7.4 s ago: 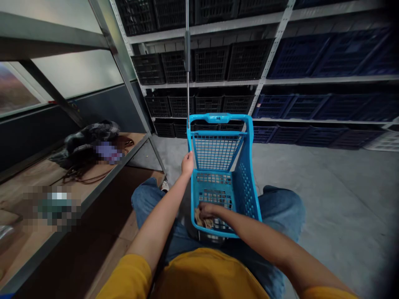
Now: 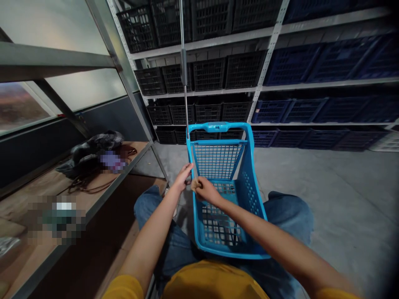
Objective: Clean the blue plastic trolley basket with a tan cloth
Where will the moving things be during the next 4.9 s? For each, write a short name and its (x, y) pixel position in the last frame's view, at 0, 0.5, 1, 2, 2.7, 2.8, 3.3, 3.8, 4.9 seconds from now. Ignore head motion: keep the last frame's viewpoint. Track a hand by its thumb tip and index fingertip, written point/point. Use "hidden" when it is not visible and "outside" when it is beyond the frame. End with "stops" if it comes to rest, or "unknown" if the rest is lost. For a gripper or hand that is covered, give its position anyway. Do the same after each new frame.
tan cloth: (196, 186) (199, 191) (200, 196) (202, 229) (196, 192) (197, 201) (193, 185) (192, 175) (190, 175)
left hand: (193, 164)/(193, 164) (192, 165)/(192, 166) (191, 166)/(191, 166) (194, 193)/(190, 181) (189, 190)/(189, 183) (188, 189)/(189, 183) (189, 189)/(189, 183) (188, 187)/(189, 183) (187, 174)/(186, 170)
right hand: (200, 192)/(199, 190) (199, 192)/(199, 190) (199, 198)/(198, 195) (201, 226)/(200, 222) (195, 190)/(196, 188) (195, 199)/(197, 197) (191, 183)/(193, 183) (191, 178)/(193, 178) (189, 174)/(190, 172)

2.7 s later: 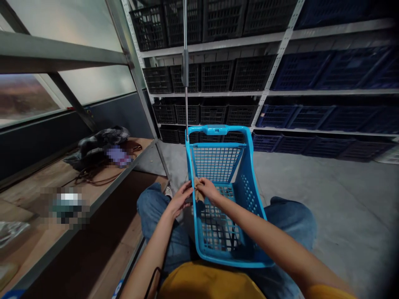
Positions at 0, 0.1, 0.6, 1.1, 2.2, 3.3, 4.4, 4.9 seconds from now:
blue plastic shopping trolley: (224, 194) (223, 195) (223, 195) (223, 194) (222, 189) (222, 184) hidden hidden
tan cloth: (199, 191) (199, 200) (196, 184) (195, 175) (193, 174) (191, 165) (192, 168) (192, 172)
left hand: (192, 188)/(192, 181) (192, 188)/(192, 181) (192, 187)/(192, 181) (192, 185)/(192, 181) (191, 173)/(190, 169) (191, 165)/(189, 161) unknown
right hand: (198, 189)/(199, 187) (197, 198)/(199, 196) (194, 182)/(196, 182) (194, 177)/(196, 177) (192, 173)/(193, 171) (191, 168)/(190, 166) (191, 165)/(191, 163) (188, 168)/(189, 167)

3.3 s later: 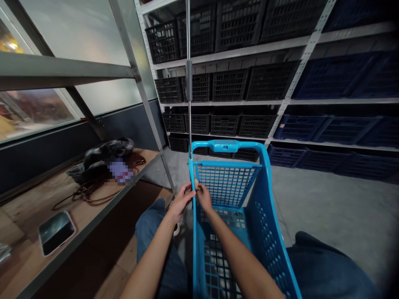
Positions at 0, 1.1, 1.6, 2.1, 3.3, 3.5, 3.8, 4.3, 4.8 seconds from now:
blue plastic shopping trolley: (234, 221) hidden hidden (230, 236) (228, 225) (228, 225) (228, 223) (229, 221) (229, 217)
tan cloth: (197, 186) (198, 190) (197, 197) (198, 222) (205, 253) (210, 223) (200, 221) (201, 213) (202, 206)
right hand: (197, 190)/(195, 187) (196, 188)/(197, 184) (193, 192)/(195, 190) (194, 215)/(195, 212) (209, 250)/(208, 247) (214, 230)/(211, 226) (203, 231)/(200, 227) unknown

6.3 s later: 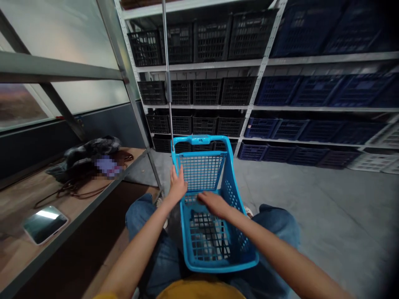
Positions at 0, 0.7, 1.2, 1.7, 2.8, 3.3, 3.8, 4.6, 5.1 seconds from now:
blue plastic shopping trolley: (208, 203) (201, 195) (199, 178) (209, 168) (204, 162) (203, 161) (200, 165) stops
tan cloth: (200, 199) (219, 180) (236, 150) (235, 158) (229, 162) (231, 157) (224, 163) (221, 171) (227, 164)
left hand: (185, 181)/(182, 166) (182, 173)/(186, 162) (227, 189)/(224, 176) (204, 168)/(202, 172) (200, 161)/(193, 154) (216, 171)/(211, 161) (207, 173)/(203, 162) stops
right hand: (207, 203)/(201, 201) (221, 181)/(219, 182) (239, 151)/(234, 150) (242, 162)/(236, 158) (240, 165)/(231, 162) (238, 163)/(230, 158) (232, 170)/(225, 163) (228, 172)/(223, 167) (224, 173)/(223, 163)

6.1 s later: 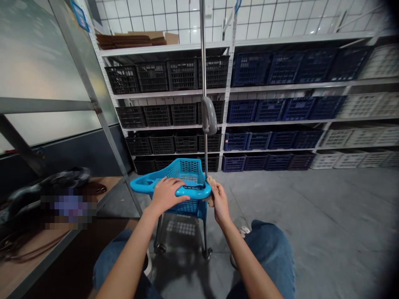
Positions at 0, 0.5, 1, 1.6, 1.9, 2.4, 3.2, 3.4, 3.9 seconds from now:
blue plastic shopping trolley: (180, 189) (178, 189) (178, 190) (178, 193) (180, 193) (184, 190) (188, 191) stops
tan cloth: (211, 187) (205, 186) (208, 185) (210, 188) (217, 184) (224, 185) (224, 186) (215, 184) hidden
left hand: (189, 197)/(185, 185) (190, 197)/(186, 184) (195, 198)/(190, 185) (202, 200)/(192, 182) (210, 199)/(198, 182) (185, 200)/(181, 178) (191, 204)/(185, 182) stops
right hand: (214, 185)/(210, 184) (211, 187)/(206, 185) (213, 187)/(207, 185) (211, 191)/(206, 187) (218, 185)/(213, 186) (229, 182)/(223, 182) (224, 185)/(223, 188) (219, 185)/(217, 188) (216, 184)/(216, 188)

